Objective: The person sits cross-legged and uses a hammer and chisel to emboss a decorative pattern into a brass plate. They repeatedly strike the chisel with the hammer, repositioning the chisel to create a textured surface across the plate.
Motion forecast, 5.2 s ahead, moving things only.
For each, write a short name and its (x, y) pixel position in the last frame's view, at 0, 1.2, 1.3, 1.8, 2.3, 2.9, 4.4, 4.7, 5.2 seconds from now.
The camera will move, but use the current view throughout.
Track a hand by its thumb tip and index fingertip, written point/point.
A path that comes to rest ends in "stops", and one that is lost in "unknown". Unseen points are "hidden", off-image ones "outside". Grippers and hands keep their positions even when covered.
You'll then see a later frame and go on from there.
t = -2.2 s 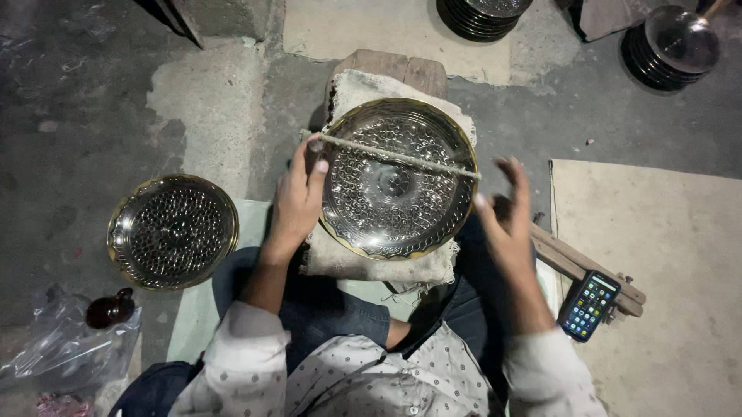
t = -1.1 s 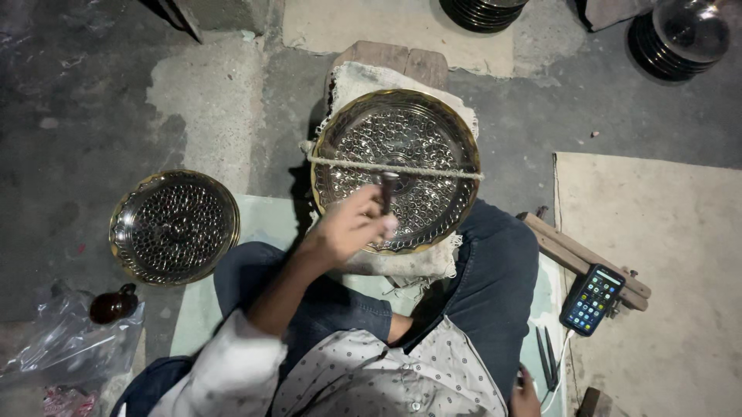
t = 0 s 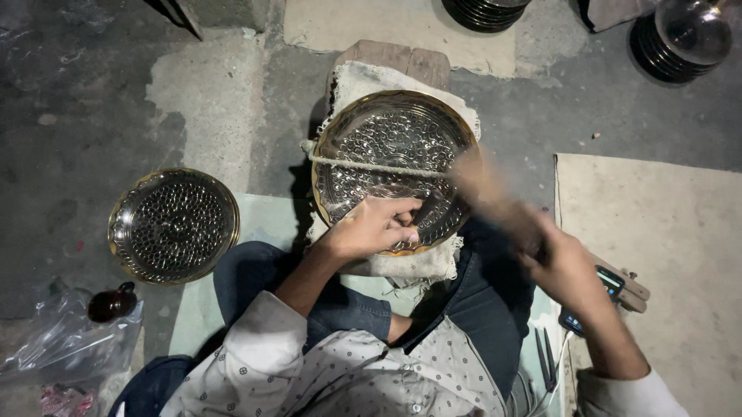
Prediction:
wooden mallet stick: (503, 208) (515, 210) (497, 219) (547, 195) (509, 206) (495, 215) (528, 200) (500, 214) (552, 192)
right hand: (508, 254)/(524, 201) (515, 266)/(529, 214) (523, 265)/(533, 216) (534, 249)/(554, 200) (514, 256)/(532, 203) (525, 260)/(526, 211) (524, 260)/(531, 206) (520, 263)/(529, 212) (525, 250)/(537, 205)

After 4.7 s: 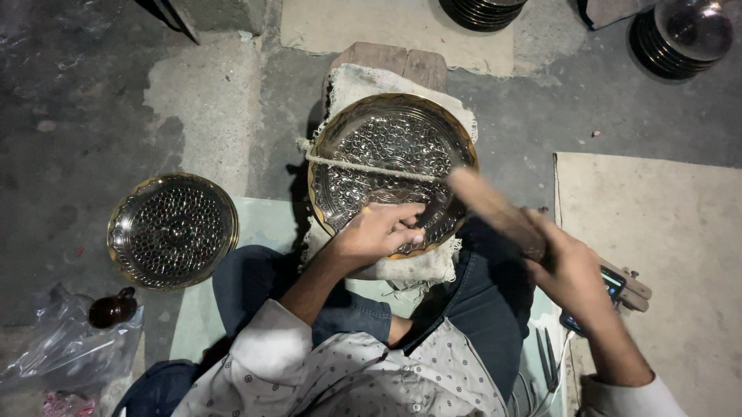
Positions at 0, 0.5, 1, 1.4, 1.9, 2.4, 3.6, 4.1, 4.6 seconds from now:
dark metal chisel: (427, 215) (428, 214) (430, 214) (431, 213) (432, 215) (433, 214) (293, 177) (317, 168) (309, 183)
wooden mallet stick: (500, 214) (551, 192) (540, 185) (496, 211) (507, 209) (535, 196) (527, 371) hidden hidden
left hand: (418, 235)/(429, 210) (419, 232)/(424, 208) (426, 235)/(428, 208) (424, 234)/(428, 209) (424, 233)/(428, 207) (424, 233)/(434, 210) (314, 192)/(293, 164) (319, 165)/(314, 140) (328, 177)/(309, 151)
right hand: (520, 263)/(528, 212) (525, 250)/(536, 205) (534, 241)/(553, 200) (530, 253)/(535, 198) (525, 255)/(539, 201) (528, 258)/(536, 208) (515, 358)/(523, 337) (467, 194)/(475, 170) (490, 231)/(499, 200)

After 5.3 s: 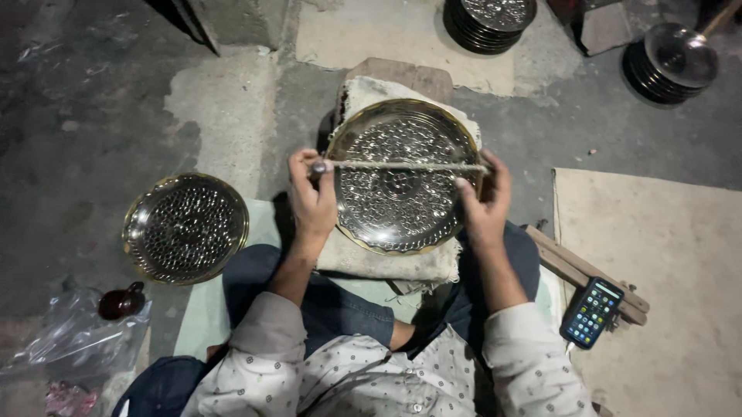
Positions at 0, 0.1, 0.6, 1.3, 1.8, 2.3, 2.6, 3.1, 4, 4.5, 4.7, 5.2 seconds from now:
dark metal chisel: (318, 170) (321, 172) (300, 188) (421, 221) (424, 222) (428, 222) (427, 225) (428, 226) (424, 220) stops
wooden mallet stick: hidden hidden hidden (562, 340) (594, 229) (486, 239) (498, 239) (518, 241) (514, 232) (495, 221) (502, 217) (487, 232)
thin pale rope: (405, 166) (407, 174) (400, 181) stops
left hand: (330, 162)/(318, 153) (327, 166)/(319, 158) (300, 197)/(297, 180) (413, 242)/(421, 214) (413, 246)/(427, 217) (412, 246)/(424, 219) (410, 246)/(425, 221) (410, 246)/(425, 220) (415, 240)/(424, 214) stops
right hand: (457, 182)/(489, 150) (461, 189)/(494, 169) (551, 271)/(579, 247) (525, 360)/(550, 352) (523, 264)/(546, 253) (498, 289)/(518, 249) (494, 288)/(511, 251) (499, 295)/(516, 260) (516, 279)/(537, 246) (510, 268)/(521, 232) (508, 267)/(519, 226) (507, 277)/(520, 233)

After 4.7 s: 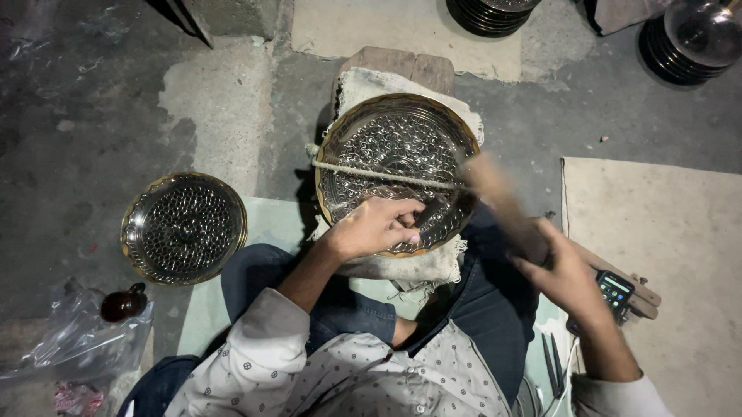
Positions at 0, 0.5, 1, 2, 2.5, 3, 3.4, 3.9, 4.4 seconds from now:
wooden mallet stick: (508, 211) (492, 226) (493, 231) (500, 227) (519, 217) (522, 221) (547, 209) (565, 194) (498, 223)
right hand: (514, 262)/(526, 220) (513, 271)/(526, 226) (512, 267)/(530, 220) (519, 265)/(540, 225) (509, 271)/(527, 227) (517, 279)/(532, 232) (524, 260)/(545, 220) (529, 245)/(557, 204) (521, 262)/(535, 210)

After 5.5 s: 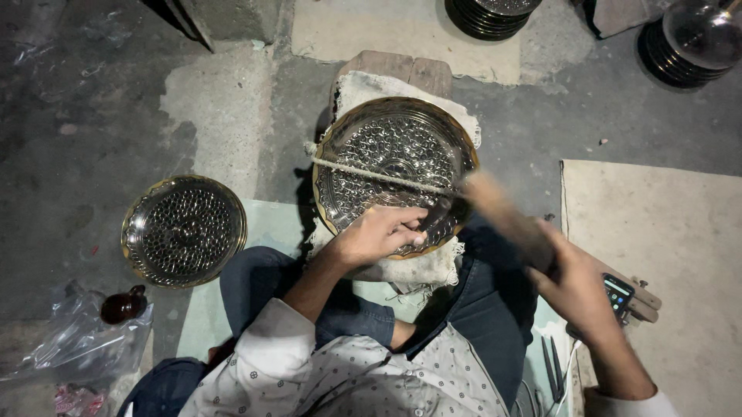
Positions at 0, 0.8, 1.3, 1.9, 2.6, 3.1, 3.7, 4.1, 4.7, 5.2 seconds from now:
dark metal chisel: (432, 217) (312, 182) (327, 182) (309, 174) (403, 200) (418, 214) stops
wooden mallet stick: (511, 224) (570, 299) hidden hidden (548, 336) (526, 228) (483, 229) (495, 228) (498, 231) (505, 224)
left hand: (420, 238)/(426, 212) (333, 207)/(332, 188) (332, 182)/(310, 145) (319, 166)/(310, 154) (406, 234)/(409, 203) (405, 243)/(415, 213) (404, 242)/(415, 213) (404, 241)/(416, 214) (405, 239)/(417, 218) (411, 239)/(421, 211)
right hand: (525, 273)/(537, 219) (546, 325)/(582, 321) (528, 262)/(542, 239) (525, 222)/(539, 203) (527, 355)/(547, 353) (507, 277)/(534, 242) (505, 281)/(515, 241) (500, 276)/(509, 242) (508, 279)/(527, 234) (527, 273)/(546, 232)

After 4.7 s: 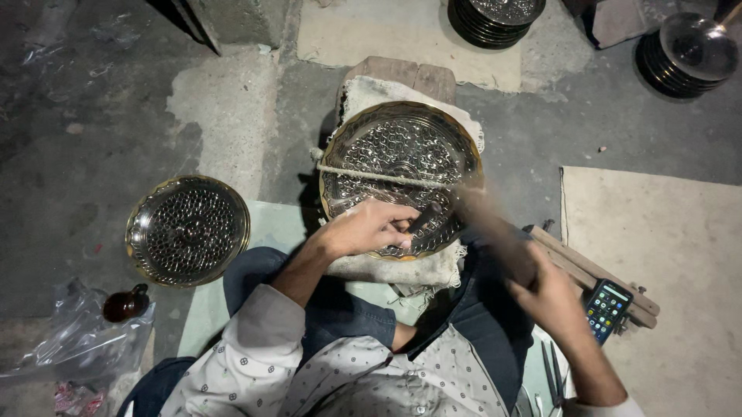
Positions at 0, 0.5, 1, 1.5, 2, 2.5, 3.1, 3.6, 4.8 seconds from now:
wooden mallet stick: (499, 235) (506, 228) (487, 235) (493, 236) (514, 231) (513, 236) (518, 237) (509, 239) (523, 216)
right hand: (508, 283)/(527, 239) (527, 278)/(546, 237) (512, 286)/(521, 239) (513, 292)/(524, 245) (503, 285)/(524, 244) (516, 286)/(535, 239) (513, 288)/(538, 251) (505, 286)/(529, 241) (508, 270)/(532, 227)

